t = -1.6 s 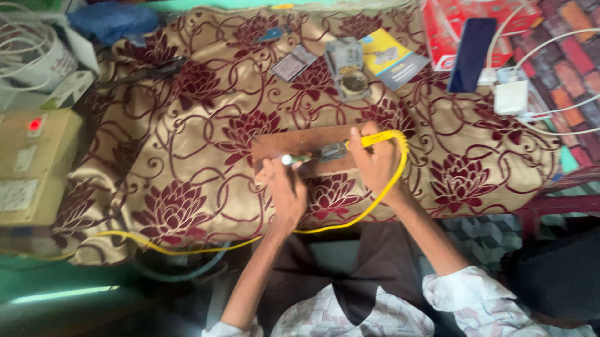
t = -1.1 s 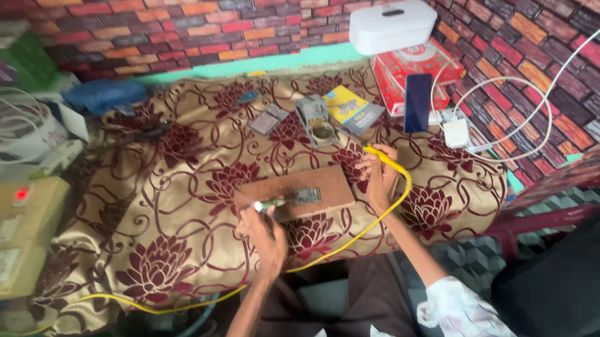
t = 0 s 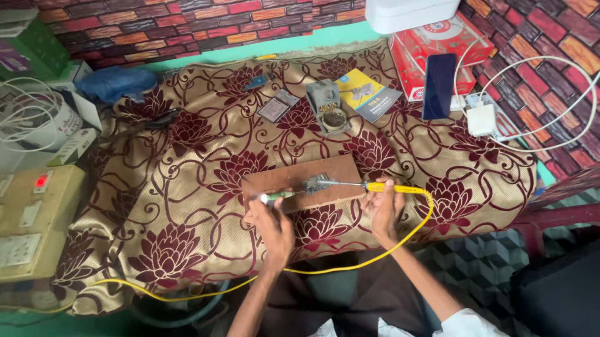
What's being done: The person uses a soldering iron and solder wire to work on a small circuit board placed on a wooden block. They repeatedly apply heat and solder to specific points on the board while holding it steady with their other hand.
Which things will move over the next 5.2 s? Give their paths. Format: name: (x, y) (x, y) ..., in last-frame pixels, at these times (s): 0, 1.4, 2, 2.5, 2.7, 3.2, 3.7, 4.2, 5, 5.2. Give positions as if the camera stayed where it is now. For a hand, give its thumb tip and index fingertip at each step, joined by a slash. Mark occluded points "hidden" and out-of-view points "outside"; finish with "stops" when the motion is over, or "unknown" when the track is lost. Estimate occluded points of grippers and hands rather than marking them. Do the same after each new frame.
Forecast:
yellow soldering iron: (377, 187) (344, 178) (368, 187) (395, 183) (399, 184) (402, 181) (403, 182) (398, 182) (370, 137) (366, 137)
green and white screwdriver: (274, 197) (272, 197) (270, 196) (279, 200) (295, 198) (283, 192) stops
left hand: (276, 205)/(272, 202) (272, 209)/(268, 204) (274, 205)/(267, 203) (278, 213)/(274, 192) (285, 216)/(304, 205) (362, 244)/(359, 217) outside/(470, 315) outside (325, 213)/(308, 194) (327, 191)/(312, 174)
right hand: (392, 178)/(378, 178) (337, 174)/(344, 182) (375, 177)/(370, 182) (407, 178)/(400, 174) (405, 179)/(400, 173) (408, 179)/(404, 172) (412, 180)/(404, 169) (407, 178)/(402, 168) (369, 135)/(366, 123) (363, 134)/(361, 124)

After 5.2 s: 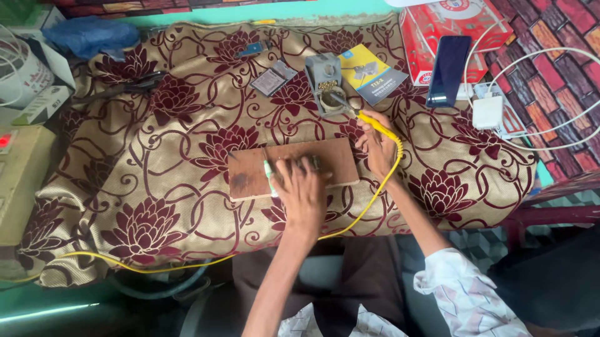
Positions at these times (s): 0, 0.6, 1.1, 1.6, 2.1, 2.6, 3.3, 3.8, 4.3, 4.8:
yellow soldering iron: (367, 121) (383, 119) (387, 122) (381, 125) (401, 174) (396, 174) (383, 170) (381, 167) (377, 167) (373, 169)
green and white screwdriver: (268, 172) (268, 172) (268, 172) (268, 172) (260, 172) (266, 170) (259, 162) (270, 162) stops
small circuit board: (307, 164) (296, 171) (314, 171) (312, 170) (307, 170) stops
left hand: (319, 178)/(304, 158) (299, 188)/(293, 165) (307, 195)/(306, 166) (296, 197)/(291, 165) (269, 207)/(265, 185) (266, 176)/(260, 171) (255, 158)/(259, 155) (263, 155)/(268, 152) stops
right hand: (365, 118)/(363, 106) (383, 118)/(382, 105) (388, 119)/(387, 104) (376, 122)/(377, 107) (423, 166)/(405, 161) (420, 163)/(398, 163) (399, 159)/(383, 162) (396, 157)/(380, 158) (392, 155)/(377, 156) (387, 156)/(374, 159)

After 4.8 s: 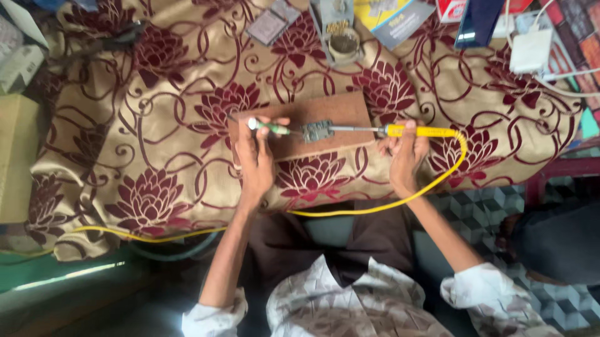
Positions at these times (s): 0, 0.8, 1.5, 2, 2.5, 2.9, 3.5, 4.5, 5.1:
yellow soldering iron: (396, 131) (394, 131) (394, 129) (392, 130) (403, 129) (404, 129) (415, 119) (367, 107) (415, 72)
green and white screwdriver: (269, 126) (265, 130) (262, 129) (264, 130) (272, 129) (270, 131) (264, 133) (255, 134) (260, 133)
left hand: (262, 123)/(267, 119) (259, 129)/(262, 123) (258, 129)/(266, 127) (256, 127)/(264, 126) (265, 129)/(272, 124) (264, 131)/(270, 128) (261, 134)/(266, 130) (250, 134)/(255, 130) (256, 132)/(261, 129)
right hand: (414, 115)/(397, 118) (412, 116)/(396, 120) (410, 116)/(395, 116) (409, 117)/(395, 118) (417, 114)/(401, 119) (421, 115)/(401, 119) (435, 116)/(417, 111) (362, 100)/(358, 108) (422, 66)/(413, 61)

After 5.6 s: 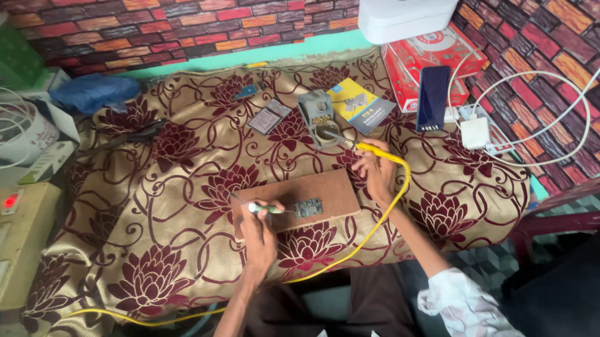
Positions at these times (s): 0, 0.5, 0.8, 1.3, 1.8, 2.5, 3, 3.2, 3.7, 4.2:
yellow soldering iron: (367, 149) (366, 154) (366, 191) (361, 196) (355, 200) (331, 191) (337, 196) (340, 200) (351, 211) (351, 215)
green and white screwdriver: (265, 209) (265, 210) (262, 210) (263, 208) (261, 211) (261, 219) (265, 222) stops
left hand: (261, 208)/(266, 204) (263, 210)/(265, 206) (259, 211)/(262, 206) (259, 206)/(262, 204) (258, 209)/(261, 207) (259, 233)/(262, 220) (259, 230)/(262, 219) (258, 228)/(261, 217) (259, 226)/(263, 216) (261, 224)/(265, 220)
right hand: (365, 144)/(363, 135) (367, 152)/(363, 142) (383, 178)/(366, 185) (374, 185)/(362, 188) (365, 191)/(356, 197) (325, 189)/(326, 195) (328, 195)/(329, 197) (331, 199)/(334, 201) (346, 205)/(342, 208) (348, 210)/(346, 213)

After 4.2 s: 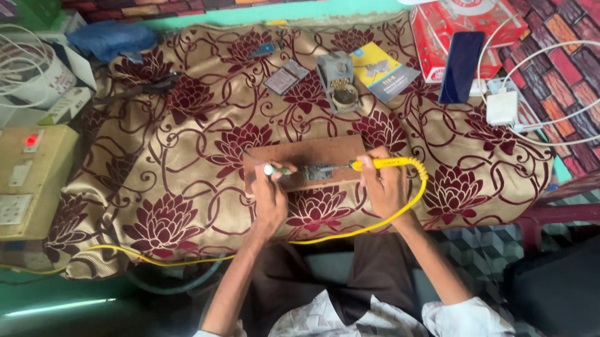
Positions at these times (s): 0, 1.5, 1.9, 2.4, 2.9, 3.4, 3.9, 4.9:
yellow soldering iron: (367, 165) (374, 159) (362, 157) (358, 151) (390, 127) (374, 107) (403, 115) (396, 162)
left hand: (275, 170)/(278, 166) (281, 169)/(284, 165) (276, 169)/(281, 164) (272, 164)/(277, 161) (272, 167)/(277, 160) (273, 166)/(277, 156) (274, 169)/(275, 161) (280, 184)/(283, 174)
right hand: (365, 159)/(362, 163) (380, 150)/(372, 156) (364, 149)/(360, 157) (358, 139)/(355, 149) (391, 129)/(390, 122) (370, 105)/(368, 93) (403, 109)/(404, 100) (412, 149)/(394, 151)

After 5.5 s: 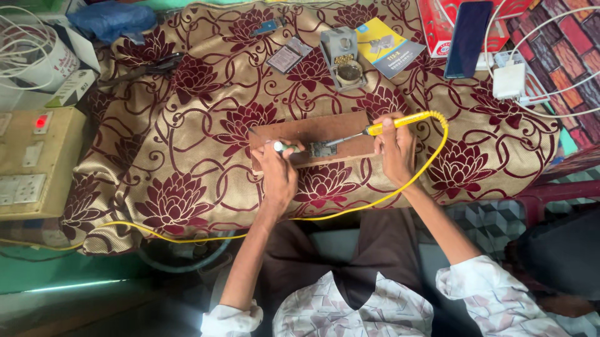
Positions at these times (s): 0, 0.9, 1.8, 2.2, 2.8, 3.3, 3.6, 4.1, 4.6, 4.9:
yellow soldering iron: (381, 128) (354, 115) (363, 124) (370, 128) (385, 146) (401, 152) (401, 143) (393, 153) (386, 155) (381, 160)
green and white screwdriver: (287, 147) (277, 147) (271, 151) (289, 144) (283, 151) (315, 114) (303, 148) (290, 139) (292, 139) (286, 135)
left hand: (285, 156)/(296, 147) (274, 151)/(279, 145) (270, 150)/(271, 145) (286, 143)/(287, 139) (277, 157)/(281, 144) (314, 117)/(315, 108) (299, 153)/(304, 145) (285, 146)/(290, 133) (287, 144)/(291, 134) (279, 139)/(283, 130)
right hand: (389, 117)/(378, 124) (349, 108)/(349, 115) (362, 117)/(359, 126) (369, 121)/(365, 126) (391, 136)/(379, 145) (407, 144)/(394, 151) (410, 137)/(396, 141) (404, 146)/(391, 150) (394, 149)/(383, 152) (388, 153)/(379, 155)

